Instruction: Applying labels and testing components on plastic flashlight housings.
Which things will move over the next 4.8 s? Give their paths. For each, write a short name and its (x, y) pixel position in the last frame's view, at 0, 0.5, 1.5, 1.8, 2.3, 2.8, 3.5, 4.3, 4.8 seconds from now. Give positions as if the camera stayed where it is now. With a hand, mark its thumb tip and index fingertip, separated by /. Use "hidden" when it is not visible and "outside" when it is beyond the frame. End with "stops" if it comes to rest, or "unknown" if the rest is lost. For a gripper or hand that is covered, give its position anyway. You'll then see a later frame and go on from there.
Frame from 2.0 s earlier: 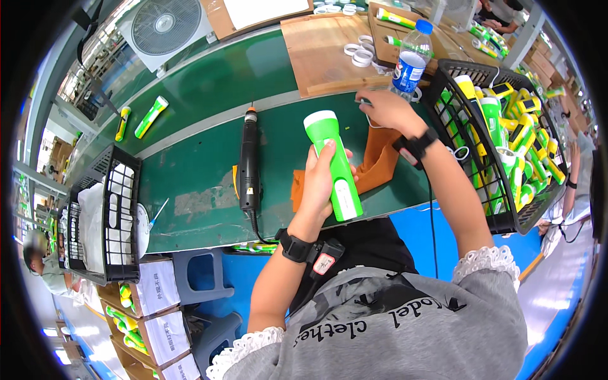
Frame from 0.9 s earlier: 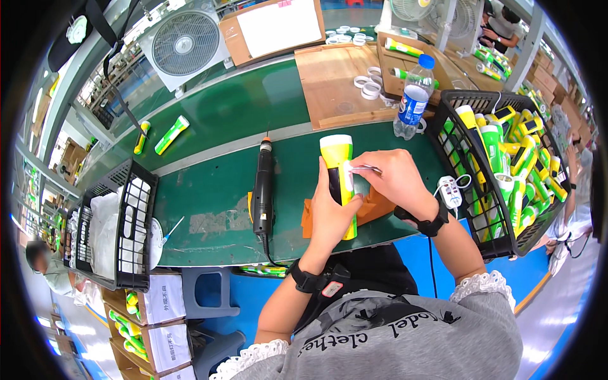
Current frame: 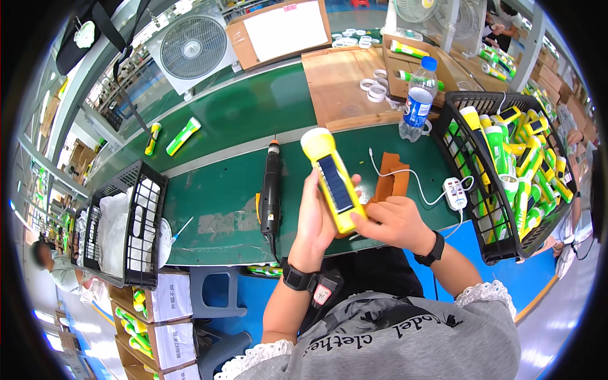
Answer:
green and yellow flashlight: (333, 180) (330, 173) (520, 215) (517, 210) (517, 210) (517, 210) hidden hidden hidden
green and yellow flashlight: (183, 136) (183, 136) (190, 137) (188, 138) (204, 123) (320, 159) (317, 166) stops
left hand: (318, 168)/(339, 165) (330, 180)/(317, 166) (194, 148)/(183, 131) (200, 150)/(187, 131) (214, 120)/(202, 113) (339, 149)/(322, 135) (395, 174)/(395, 175) (416, 197)/(408, 180) (410, 214)/(402, 186)
right hand: (364, 226)/(355, 221) (370, 221)/(387, 187) (518, 231)/(530, 228) (514, 237)/(521, 235) (504, 212)/(509, 223) (407, 105)/(407, 125) (387, 79)/(384, 94) (397, 59)/(391, 78) (337, 93)/(353, 99)

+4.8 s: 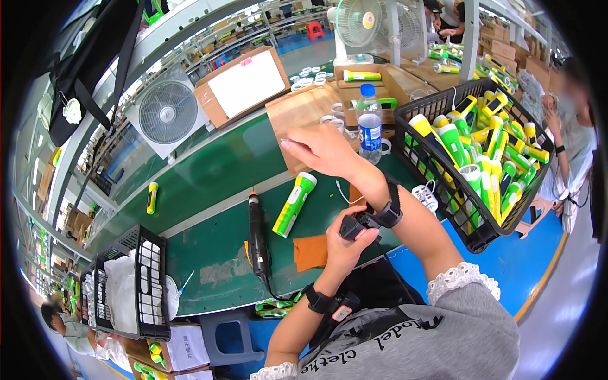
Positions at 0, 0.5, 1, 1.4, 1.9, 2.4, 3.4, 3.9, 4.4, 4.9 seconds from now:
green and yellow flashlight: (295, 204) (295, 204) (295, 204) (295, 204) (295, 204) (295, 204) (295, 204) (295, 204) (295, 204) (298, 190)
left hand: (377, 230)/(366, 208) (373, 229)/(363, 209) (314, 197)/(307, 183) (227, 170)/(228, 169) (260, 164)/(256, 167) (243, 167)/(248, 166) (319, 156)/(317, 156) (324, 155)/(324, 156) (328, 168)/(328, 165) (307, 181)/(301, 175)
right hand: (288, 145)/(303, 146) (292, 132)/(300, 158) (314, 170)/(318, 180) (292, 285)/(288, 252) (299, 272)/(294, 255) (300, 280)/(292, 259) (311, 272)/(302, 257) (310, 271)/(297, 250) (313, 255)/(305, 240) (337, 215)/(336, 202)

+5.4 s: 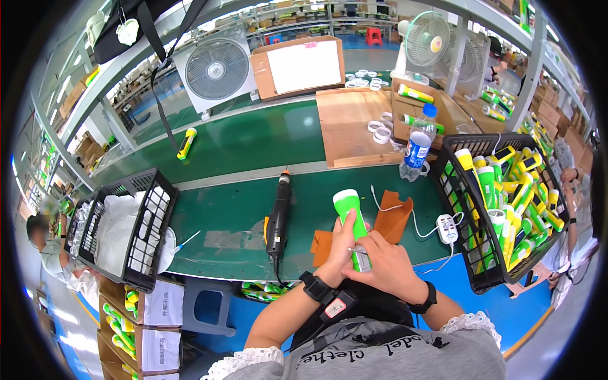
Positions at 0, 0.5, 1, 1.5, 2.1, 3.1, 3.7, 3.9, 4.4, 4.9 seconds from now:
green and yellow flashlight: (354, 229) (345, 231) (357, 248) (357, 231) (345, 221) (326, 217) (340, 213) (373, 225) (507, 195) (508, 200)
white charging cable: (400, 206) (400, 206) (400, 206) (383, 194) (370, 204) (404, 205) stops
left hand: (352, 209)/(357, 213) (337, 206)/(349, 214) (357, 230)/(359, 229) (354, 227)/(354, 215) (358, 227)/(332, 203) (314, 211)/(332, 209) (349, 224)/(336, 204) (370, 258)/(363, 224) (222, 164)/(216, 156) (220, 162)/(207, 139)
right hand: (347, 274)/(360, 244) (365, 301)/(364, 297) (378, 241)/(385, 240) (377, 193)/(381, 187) (360, 205)/(359, 202) (361, 247)/(352, 243) (363, 246)/(370, 220) (359, 267)/(359, 239) (504, 229)/(524, 209) (514, 256)/(524, 243)

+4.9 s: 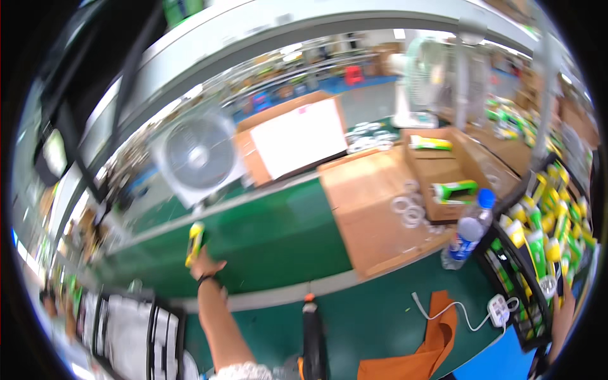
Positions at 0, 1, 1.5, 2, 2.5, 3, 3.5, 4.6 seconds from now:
green and yellow flashlight: (556, 262) (557, 266) (554, 275) stops
green and yellow flashlight: (194, 244) (206, 244) (211, 322) (405, 373) (413, 364) (411, 365) (411, 364) (405, 364)
white charging cable: (450, 305) (450, 305) (450, 305) (450, 305) (450, 305) (450, 305) (450, 305) (424, 317)
left hand: (223, 267)/(202, 243) (210, 248)/(210, 246) (215, 342)/(202, 298) (394, 358)/(395, 342) (392, 343)/(404, 332) (403, 338)/(400, 329) (405, 334)/(402, 331) (407, 343)/(400, 335)
right hand: (558, 298)/(566, 280) (553, 296)/(564, 279) (484, 344)/(481, 340) (408, 360)/(415, 354) (417, 379)/(424, 352) outside/(424, 363) outside/(418, 365) (426, 316)/(430, 306)

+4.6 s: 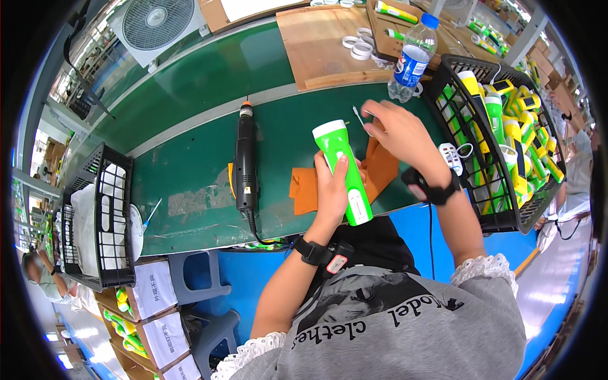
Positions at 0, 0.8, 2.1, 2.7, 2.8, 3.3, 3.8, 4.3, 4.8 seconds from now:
green and yellow flashlight: (343, 173) (341, 165) (340, 166) (330, 164) (327, 164) (349, 152) (414, 184) (506, 138) (483, 102)
white charging cable: (365, 125) (366, 147) (371, 153) (390, 117) (388, 132) stops
left hand: (346, 155)/(339, 150) (362, 170)/(319, 138) (357, 181)/(322, 141) (320, 161)/(320, 142) (312, 159)/(331, 148) (332, 160)/(332, 139) (380, 223)/(383, 192) (353, 201)/(355, 190) (364, 180)/(350, 159)
right hand: (368, 132)/(373, 121) (366, 151)/(360, 143) (360, 149)/(360, 143) (389, 123)/(396, 103) (389, 134)/(393, 119) (362, 206)/(369, 176) (415, 207)/(438, 182) (509, 172)/(524, 162) (504, 130)/(508, 123)

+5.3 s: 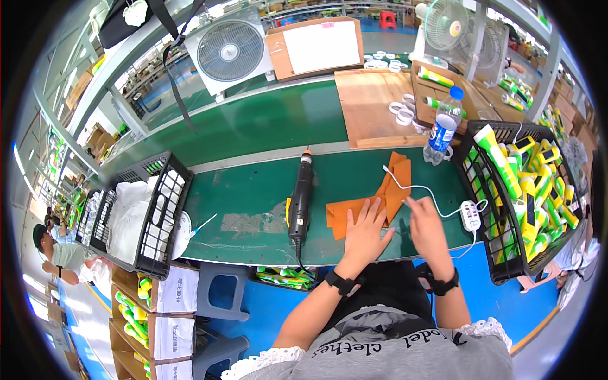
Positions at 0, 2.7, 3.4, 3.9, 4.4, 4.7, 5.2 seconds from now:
green and yellow flashlight: hidden (158, 169) (212, 127) (351, 185) (375, 209) stops
left hand: (392, 229)/(384, 210) (178, 172)/(162, 162) (217, 135)/(212, 123) (355, 192)/(353, 160) (376, 197)/(381, 191) (373, 195)/(377, 194) (376, 197)/(380, 198)
right hand: (418, 217)/(413, 200) (415, 250)/(413, 238) (410, 238)/(406, 229) (398, 234)/(397, 219) (388, 226)/(383, 216) (380, 249)/(385, 224) (369, 252)/(386, 226)

